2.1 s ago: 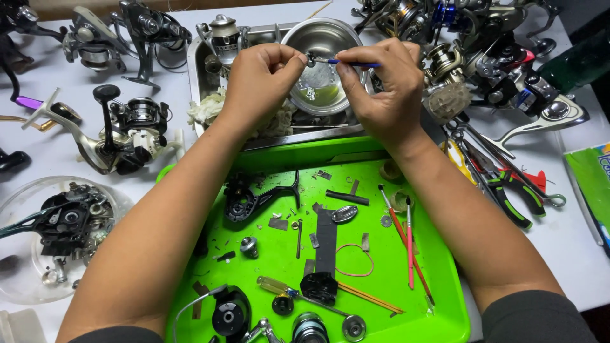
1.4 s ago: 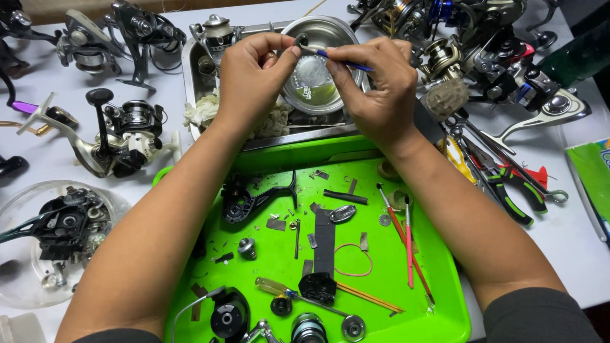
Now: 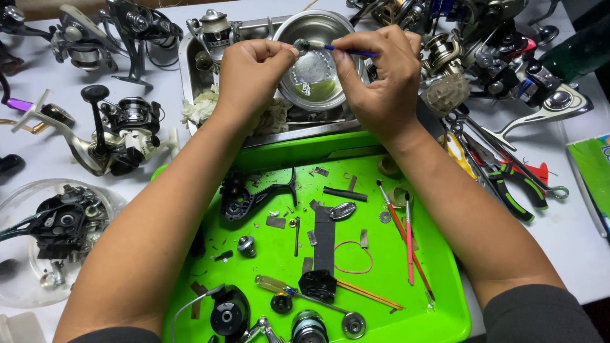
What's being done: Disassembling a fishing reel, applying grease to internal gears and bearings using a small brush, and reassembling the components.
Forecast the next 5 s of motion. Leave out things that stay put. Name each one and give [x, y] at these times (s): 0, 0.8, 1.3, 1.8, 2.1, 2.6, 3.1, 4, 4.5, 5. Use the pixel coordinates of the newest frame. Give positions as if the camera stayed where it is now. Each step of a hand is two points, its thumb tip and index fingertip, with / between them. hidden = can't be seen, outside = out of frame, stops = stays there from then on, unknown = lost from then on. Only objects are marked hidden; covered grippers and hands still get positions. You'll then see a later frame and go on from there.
small metal ring bearing: [301, 46] [304, 50] [305, 51] [306, 52] [306, 52] [305, 46] [270, 7] [230, 70] [300, 73] [295, 86]
blue-handled small brush: [349, 50] [345, 62] [345, 61] [352, 54] [354, 52] [353, 47] [316, 115] hidden hidden hidden
white tissue: hidden hidden hidden hidden hidden hidden [238, 107] [269, 83] [311, 95] [304, 105]
left hand: [295, 50]/[300, 54] [299, 54]/[301, 59] [299, 54]/[302, 58] [301, 56]/[302, 62] [302, 56]/[302, 62] [300, 49]/[301, 56] [264, 12]/[266, 19] [225, 74]/[230, 83] [293, 80]/[291, 92] [289, 87]/[289, 71]
right hand: [337, 52]/[339, 47] [332, 62]/[333, 60] [335, 61]/[335, 57] [341, 53]/[340, 48] [341, 49]/[343, 46] [344, 47]/[341, 42] [299, 100]/[308, 83] [281, 73]/[282, 65] [315, 74]/[311, 69] [317, 81]/[310, 81]

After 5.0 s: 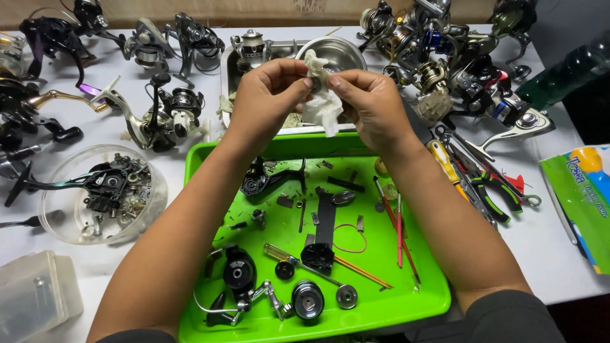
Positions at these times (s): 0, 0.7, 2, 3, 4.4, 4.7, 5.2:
white tissue: [321, 97] [316, 97] [314, 104] [322, 112] [320, 109] [336, 91] [326, 80]
left hand: [311, 83]/[312, 72] [313, 88]/[310, 72] [314, 95]/[316, 97] [320, 107]/[323, 104] [310, 100]/[337, 87] [304, 95]/[306, 41] [331, 140]/[323, 63]
right hand: [332, 81]/[326, 82] [314, 96]/[312, 77] [322, 95]/[319, 75] [325, 88]/[317, 82] [333, 92]/[325, 80] [353, 72]/[351, 59] [314, 101]/[314, 86]

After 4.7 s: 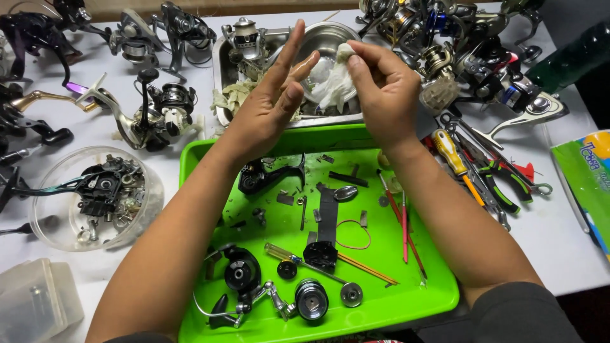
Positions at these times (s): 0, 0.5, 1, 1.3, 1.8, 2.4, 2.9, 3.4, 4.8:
white tissue: [335, 81] [323, 69] [344, 50] [313, 71] [338, 53] [318, 60] [328, 68] [340, 55] [312, 84]
left hand: [300, 87]/[300, 27] [330, 134]/[319, 50] [321, 121]/[302, 35] [319, 128]/[294, 39] [262, 93]/[262, 14] [206, 62]/[230, 5] [235, 64]/[253, 4] [252, 66]/[271, 10] [315, 96]/[314, 68]
right hand: [353, 59]/[349, 45] [311, 93]/[310, 76] [367, 54]/[382, 28] [321, 86]/[309, 70] [342, 55]/[345, 39] [332, 70]/[331, 43] [324, 74]/[324, 50] [357, 60]/[350, 35] [317, 81]/[309, 78]

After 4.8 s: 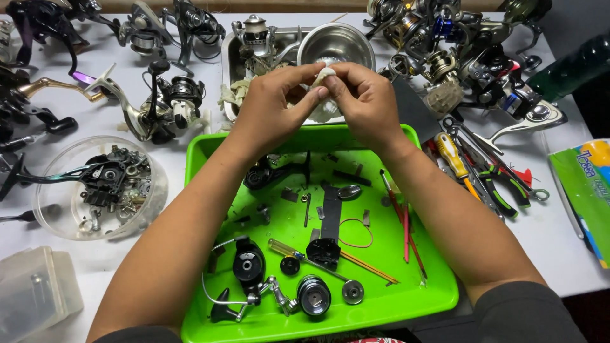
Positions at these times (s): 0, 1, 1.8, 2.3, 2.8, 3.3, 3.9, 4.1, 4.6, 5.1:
small metal ring bearing: hidden hidden hidden hidden [314, 82] [315, 81] [341, 69] [351, 65] [356, 66] [334, 80]
white tissue: [323, 82] [327, 89] [309, 85] [316, 87] [320, 93] [320, 90] [318, 85] [322, 92] [287, 90] [281, 77]
left hand: [325, 94]/[326, 66] [325, 92]/[318, 101] [305, 73]/[310, 76] [302, 71]/[311, 69] [308, 78]/[313, 83] [307, 77]/[316, 85] [306, 78]/[314, 83] [289, 72]/[297, 78] [267, 54]/[279, 71] [268, 47]/[265, 58]
right hand: [328, 79]/[320, 76] [329, 78]/[324, 81] [306, 99]/[322, 84] [328, 84]/[332, 84] [324, 83]/[322, 80] [315, 88]/[322, 76] [327, 91]/[327, 74] [360, 70]/[349, 57] [364, 74]/[357, 55] [333, 89]/[328, 77]

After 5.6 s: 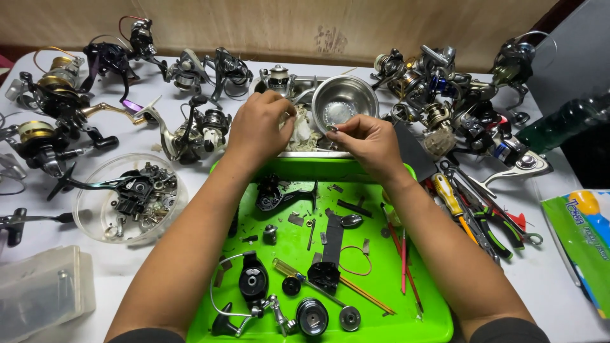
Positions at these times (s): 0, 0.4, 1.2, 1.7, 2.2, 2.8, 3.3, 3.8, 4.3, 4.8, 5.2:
small metal ring bearing: [332, 129] [328, 133] [327, 121] hidden hidden hidden hidden hidden [300, 166] [296, 192] [295, 180]
left hand: [291, 118]/[291, 115] [325, 136]/[330, 121] [323, 126]/[326, 115] [288, 105]/[292, 102] [290, 162]/[293, 151] [291, 160]/[294, 148] [295, 162]/[299, 138] [292, 165]/[295, 138] [272, 175]/[257, 181] [264, 175]/[251, 171] [269, 167]/[269, 157]
right hand: [331, 134]/[336, 128] [328, 135]/[330, 134] [344, 113]/[335, 118] [335, 145]/[316, 116] [313, 166]/[305, 156] [309, 163]/[298, 156] [300, 167]/[293, 163] [297, 171]/[294, 158] [303, 171]/[301, 160] [299, 199]/[294, 186] [294, 184]/[290, 175]

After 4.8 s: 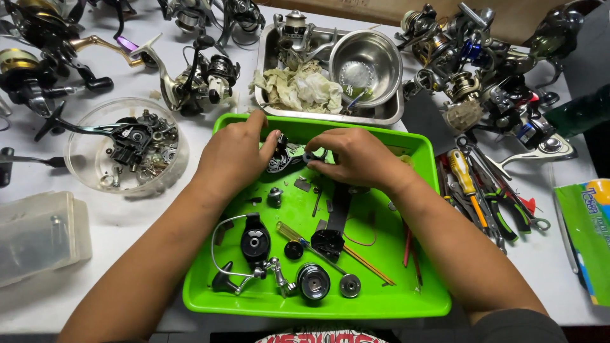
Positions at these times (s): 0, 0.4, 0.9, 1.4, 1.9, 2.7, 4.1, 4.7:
small metal ring bearing: [309, 157] [309, 143] [358, 121] [392, 98] [361, 109] [350, 111] [351, 118] [355, 123]
pink-handled small brush: [407, 248] [407, 248] [407, 248] [407, 248] [415, 229] [486, 193] [449, 194] [445, 194]
left hand: [274, 136]/[261, 130] [283, 127]/[284, 115] [361, 138]/[373, 104] [393, 119]/[400, 86] [360, 127]/[364, 100] [350, 129]/[352, 103] [349, 132]/[358, 107] [355, 142]/[357, 115]
right hand: [311, 165]/[307, 150] [309, 148]/[305, 138] [369, 114]/[357, 125] [440, 185]/[441, 172] [427, 219]/[412, 216] [456, 190]/[456, 189] [428, 193]/[426, 192] [426, 194]/[424, 194]

